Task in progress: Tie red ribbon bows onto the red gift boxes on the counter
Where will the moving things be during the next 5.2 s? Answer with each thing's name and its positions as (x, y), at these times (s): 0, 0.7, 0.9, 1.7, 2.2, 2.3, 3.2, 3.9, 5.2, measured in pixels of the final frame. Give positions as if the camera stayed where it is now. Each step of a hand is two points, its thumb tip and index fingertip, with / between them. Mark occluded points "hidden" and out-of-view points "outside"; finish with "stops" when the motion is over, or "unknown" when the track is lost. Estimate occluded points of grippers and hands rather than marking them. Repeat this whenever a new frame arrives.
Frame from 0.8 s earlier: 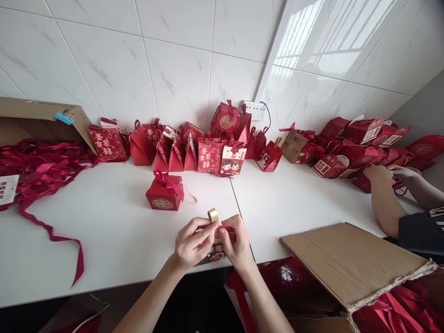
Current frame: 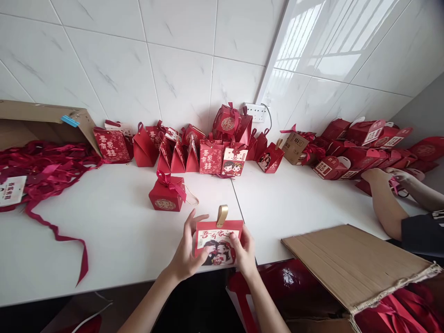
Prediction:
red wedding gift box with cartoon couple and gold loop handle: (219, 245) (228, 270) (229, 273) (266, 244) (258, 246) (260, 247) (274, 297) (336, 332) outside
left hand: (208, 240)/(201, 211) (211, 253)/(213, 237) (211, 256)/(214, 239) (249, 275)/(230, 225) (241, 249)/(231, 220) (227, 234)/(231, 224) (240, 311)/(240, 250) outside/(285, 274) outside/(373, 328)
right hand: (232, 229)/(230, 222) (255, 238)/(239, 220) (256, 241)/(241, 223) (279, 231)/(265, 222) (286, 244)/(272, 237) (291, 250)/(278, 243) (320, 283)/(298, 261) (395, 310)/(365, 312) unknown

